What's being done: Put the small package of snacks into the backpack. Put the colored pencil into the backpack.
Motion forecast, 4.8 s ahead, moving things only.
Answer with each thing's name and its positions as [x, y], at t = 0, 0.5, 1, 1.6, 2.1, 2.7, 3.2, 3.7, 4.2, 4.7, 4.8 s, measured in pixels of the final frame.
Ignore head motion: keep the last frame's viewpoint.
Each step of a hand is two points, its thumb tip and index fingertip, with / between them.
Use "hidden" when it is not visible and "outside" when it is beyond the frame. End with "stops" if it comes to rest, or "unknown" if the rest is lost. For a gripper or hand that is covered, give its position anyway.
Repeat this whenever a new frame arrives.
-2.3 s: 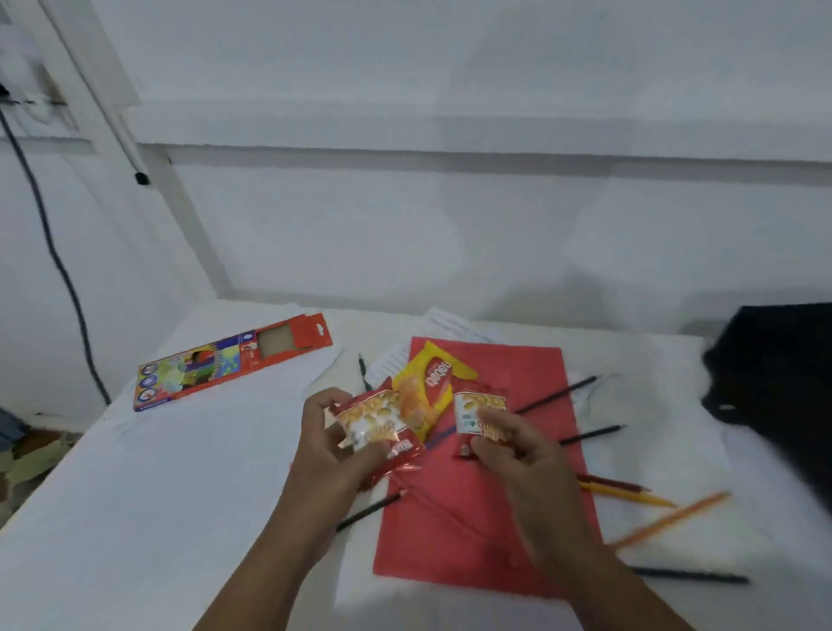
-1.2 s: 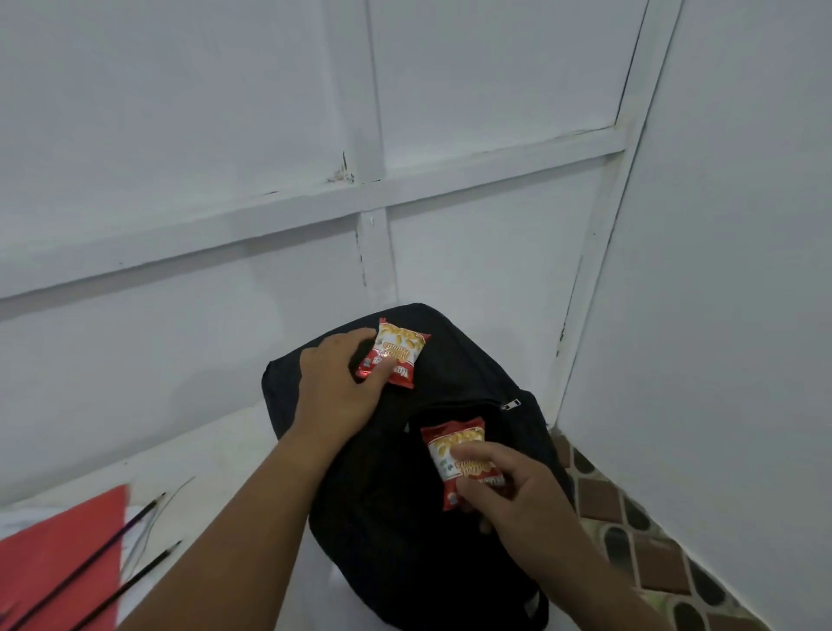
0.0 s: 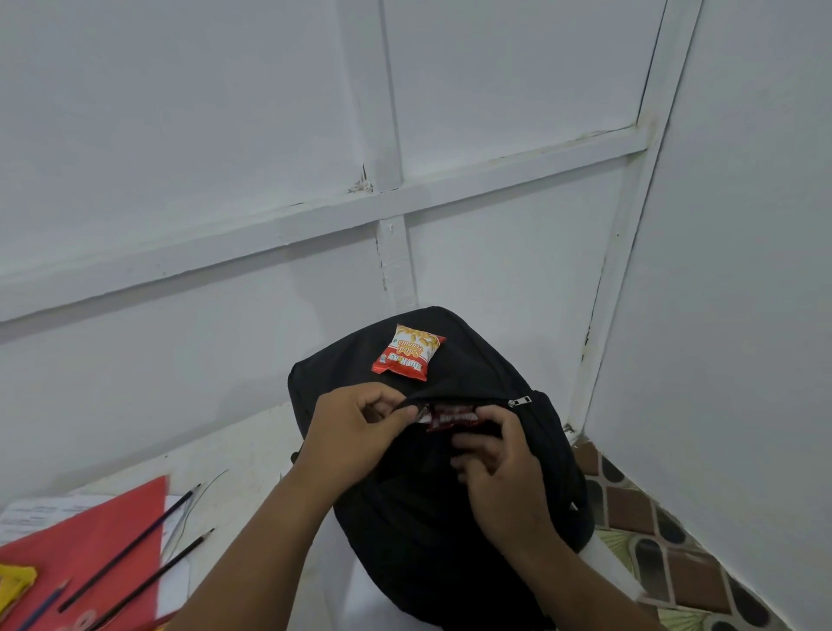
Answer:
small red and white snack packet: [410, 351] [402, 353] [463, 387] hidden hidden hidden hidden hidden hidden hidden hidden
small red and white snack packet: [454, 416] [456, 437] [456, 437] hidden hidden hidden hidden hidden hidden hidden hidden
yellow Nabati wafer packet: [10, 588] [10, 588] [10, 588] [10, 588] [10, 588] [10, 588] [10, 588] outside outside [289, 522] [331, 507]
black backpack: [438, 462] [430, 457] [432, 461] [440, 460] [438, 456] [427, 437] stops
left hand: [413, 406]/[412, 407] [410, 408]/[414, 409] [400, 394]/[404, 406] [404, 397]/[410, 403] [408, 415]/[418, 432] [303, 485]/[322, 468] outside outside outside [179, 557]/[174, 517] [234, 537]/[240, 514]
right hand: [473, 458]/[469, 416] [396, 358]/[402, 326] [468, 422]/[471, 373] [426, 402]/[429, 401] [437, 405]/[439, 401] [400, 485]/[378, 478] outside outside outside [381, 512]/[362, 497] [437, 477]/[426, 460]

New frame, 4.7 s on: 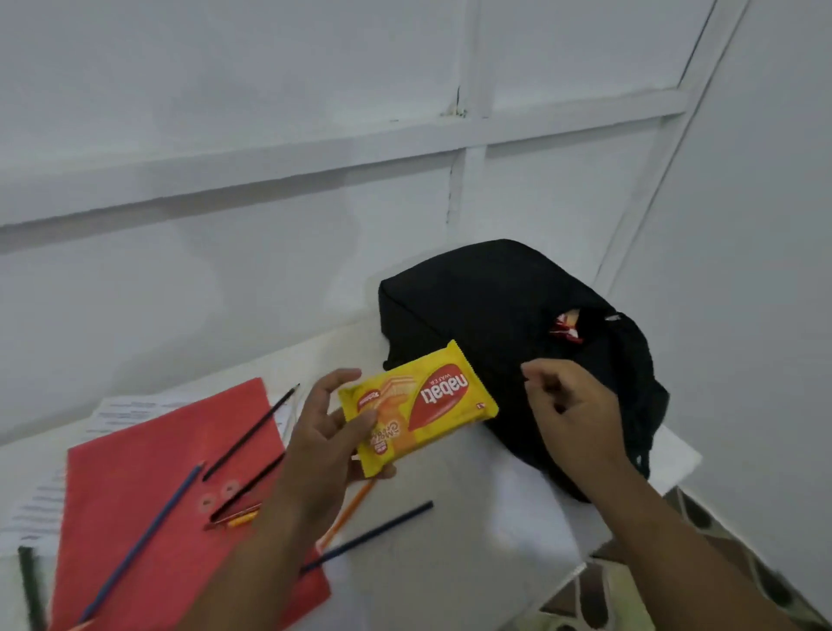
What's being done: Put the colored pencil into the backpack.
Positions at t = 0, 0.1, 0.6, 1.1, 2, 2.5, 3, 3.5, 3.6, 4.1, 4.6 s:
yellow Nabati wafer packet: [419, 406] [468, 391] [633, 393] [618, 331] [579, 319] [563, 334] [564, 331] [570, 353] [570, 355] [568, 329] [558, 334]
black backpack: [520, 351] [520, 351] [516, 366] [530, 367] [527, 371] [518, 374] [519, 375] [518, 373] [518, 376] [537, 368] [539, 368]
left hand: [375, 412]/[369, 379] [423, 397]/[429, 378] [582, 393]/[586, 377] [571, 348]/[561, 334] [571, 324]/[561, 298] [572, 347]/[548, 330] [542, 352]/[542, 338] [551, 353]/[544, 350] [550, 356]/[538, 331] [544, 309]/[547, 312] [541, 305]/[556, 319]
right hand: [534, 384]/[523, 371] [576, 359]/[570, 344] [600, 304]/[586, 298] [612, 286]/[600, 281] [563, 332]/[572, 312] [553, 337]/[570, 320] [591, 315]/[584, 310] [575, 346]/[572, 332] [574, 355]/[573, 340] [573, 340]/[579, 339] [568, 345]/[579, 346]

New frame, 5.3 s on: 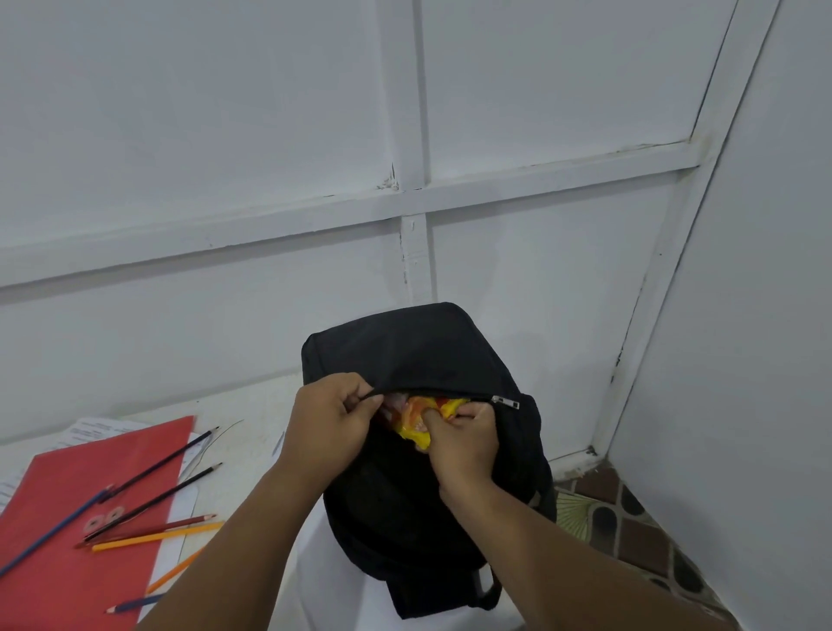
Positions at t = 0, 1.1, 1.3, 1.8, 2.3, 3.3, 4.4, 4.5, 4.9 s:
black backpack: [426, 448] [426, 446] [429, 409] stops
colored pencil box: hidden hidden outside outside outside outside [49, 622] stops
left hand: [375, 393]/[370, 413] [377, 436]/[375, 416] [340, 465]/[341, 448] [52, 561]/[52, 548] outside outside outside outside outside
right hand: [425, 412]/[451, 408] [447, 425]/[439, 415] [404, 440]/[393, 434] [149, 526]/[124, 525] outside outside [128, 575]/[121, 563] [149, 552]/[142, 535] [187, 546]/[143, 540]

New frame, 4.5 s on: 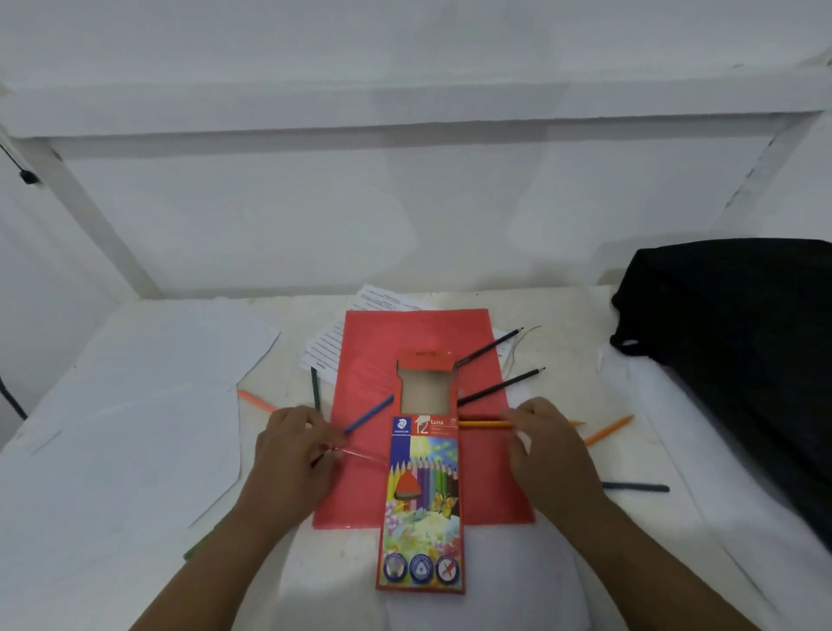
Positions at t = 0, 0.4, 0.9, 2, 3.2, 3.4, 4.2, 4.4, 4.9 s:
colored pencil box: [424, 475] [424, 475] [424, 475] [424, 475] [424, 475] [477, 471] [442, 469] [441, 467] [449, 463]
pink colored pencil: [358, 454] [317, 418] [355, 372] [353, 342] [404, 358] [399, 364] [409, 369] stops
yellow colored pencil: [517, 424] [527, 420] [490, 404] [547, 373] [473, 357] [485, 338] [488, 345] [483, 330] [499, 326]
left hand: [337, 453]/[340, 447] [292, 408]/[296, 413] [347, 397]/[355, 408] [354, 373]/[355, 387] [418, 380]/[407, 395] [416, 387]/[406, 402] [429, 391]/[422, 394] [435, 393]/[425, 378] [440, 400]/[420, 352]
right hand: [518, 439]/[503, 421] [566, 446]/[531, 430] [487, 404]/[473, 393] [539, 379]/[527, 376] [465, 368]/[451, 376] [473, 346]/[458, 346] [476, 353]/[463, 349] [470, 344]/[460, 347] [494, 331]/[473, 345]

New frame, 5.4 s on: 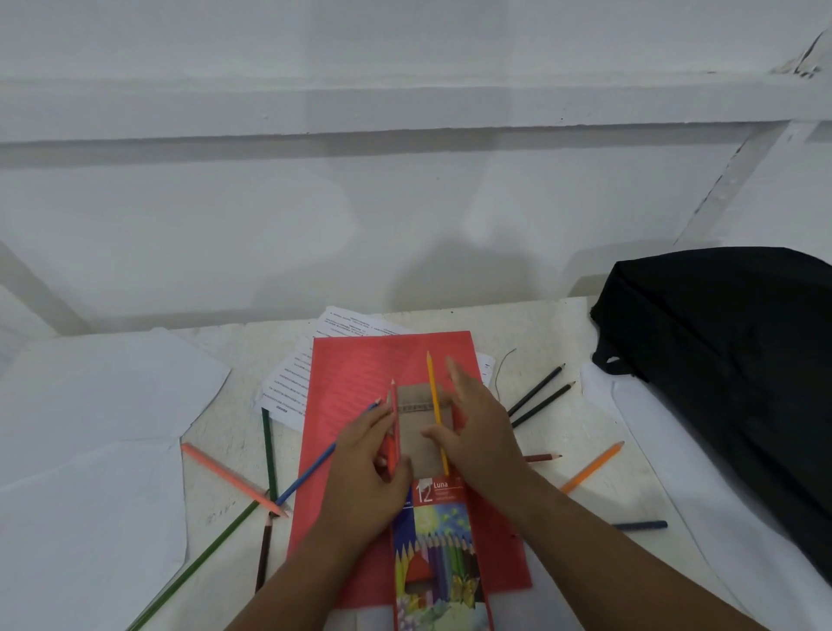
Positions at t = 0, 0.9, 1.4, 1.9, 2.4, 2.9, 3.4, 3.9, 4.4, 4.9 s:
pink colored pencil: [394, 427] [395, 450] [396, 465] [396, 465] hidden hidden hidden hidden hidden hidden
yellow colored pencil: [437, 414] [410, 463] [401, 461] stops
blue colored pencil: [322, 458] [322, 458] [358, 428] [346, 424] [386, 421] [398, 432] [398, 444] [397, 455] stops
dark red colored pencil: [538, 457] [538, 457] [519, 478] [501, 391] [455, 416] [421, 417] [438, 442] [443, 455] stops
dark purple colored pencil: [536, 390] [536, 390] [536, 390] [536, 390] [536, 390] [536, 390] [536, 390] [536, 390] [587, 401] [541, 356]
black colored pencil: [543, 405] [543, 405] [543, 405] [543, 405] [543, 405] [543, 405] [543, 405] [543, 405] [602, 440] [633, 420]
left hand: [408, 458]/[393, 410] [413, 451]/[402, 458] [370, 426]/[379, 421] [336, 406]/[346, 399] [395, 422]/[390, 391] [409, 440]/[408, 423] [405, 450]/[406, 441] [417, 445]/[413, 437] [492, 420]/[497, 397] [478, 394]/[482, 353]
right hand: [424, 425]/[440, 365] [451, 466]/[447, 460] [527, 451]/[525, 461] [544, 373]/[580, 333] [455, 391]/[467, 356] [420, 439]/[415, 421] [439, 458]/[437, 457] [493, 414]/[485, 410] [551, 434]/[555, 432] [571, 428]/[564, 405]

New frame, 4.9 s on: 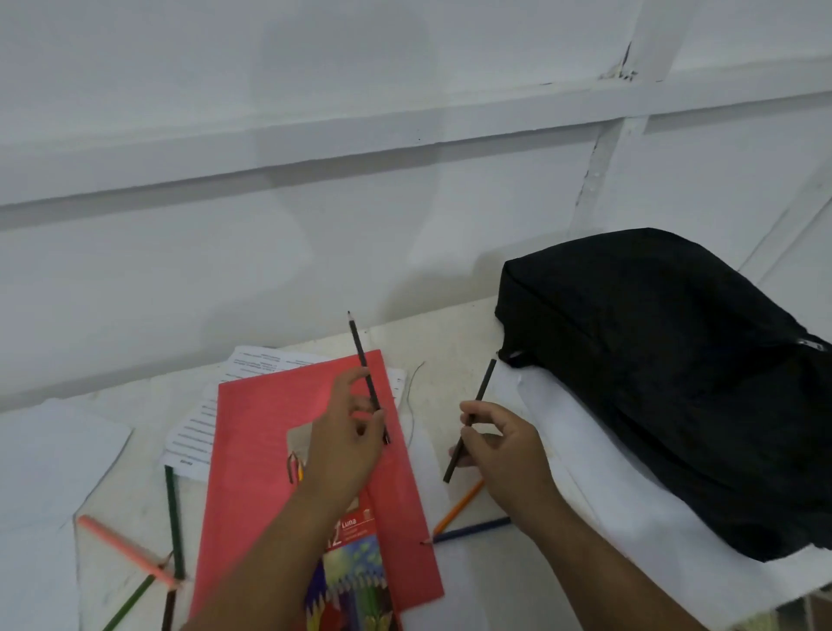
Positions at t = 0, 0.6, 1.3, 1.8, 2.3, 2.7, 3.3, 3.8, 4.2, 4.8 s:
colored pencil box: [343, 540] [343, 540] [340, 551] [339, 567] [340, 563] [340, 563] [340, 563] [340, 563] [340, 563] [331, 561]
dark purple colored pencil: [367, 375] [270, 461] [298, 468] [304, 481] [314, 492] [322, 500] hidden hidden hidden hidden
black colored pencil: [469, 419] [334, 448] [338, 467] [344, 482] [349, 489] [353, 495] [353, 495] [353, 495] hidden hidden
orange colored pencil: [460, 506] [460, 506] [460, 506] [460, 506] [460, 506] [503, 479] [356, 422] [286, 470] [294, 473] [293, 485]
navy colored pencil: [471, 530] [471, 530] [471, 530] [471, 530] [471, 530] [496, 590] [486, 449] [333, 434] [312, 463] [313, 474]
left hand: [378, 412]/[374, 372] [319, 489]/[297, 445] [321, 512]/[310, 460] [325, 508]/[322, 482] [391, 484]/[397, 464] [484, 488]/[496, 471] [359, 430]/[375, 416] [332, 484]/[306, 434] [333, 488]/[323, 458] [327, 498]/[324, 473]
right hand: [469, 429]/[460, 408] [339, 465]/[334, 428] [345, 475]/[338, 455] [359, 502]/[352, 482] [494, 510]/[485, 492] [516, 545]/[507, 539] [496, 461]/[489, 455] [358, 457]/[345, 442] [349, 485]/[348, 440] [353, 502]/[344, 487]

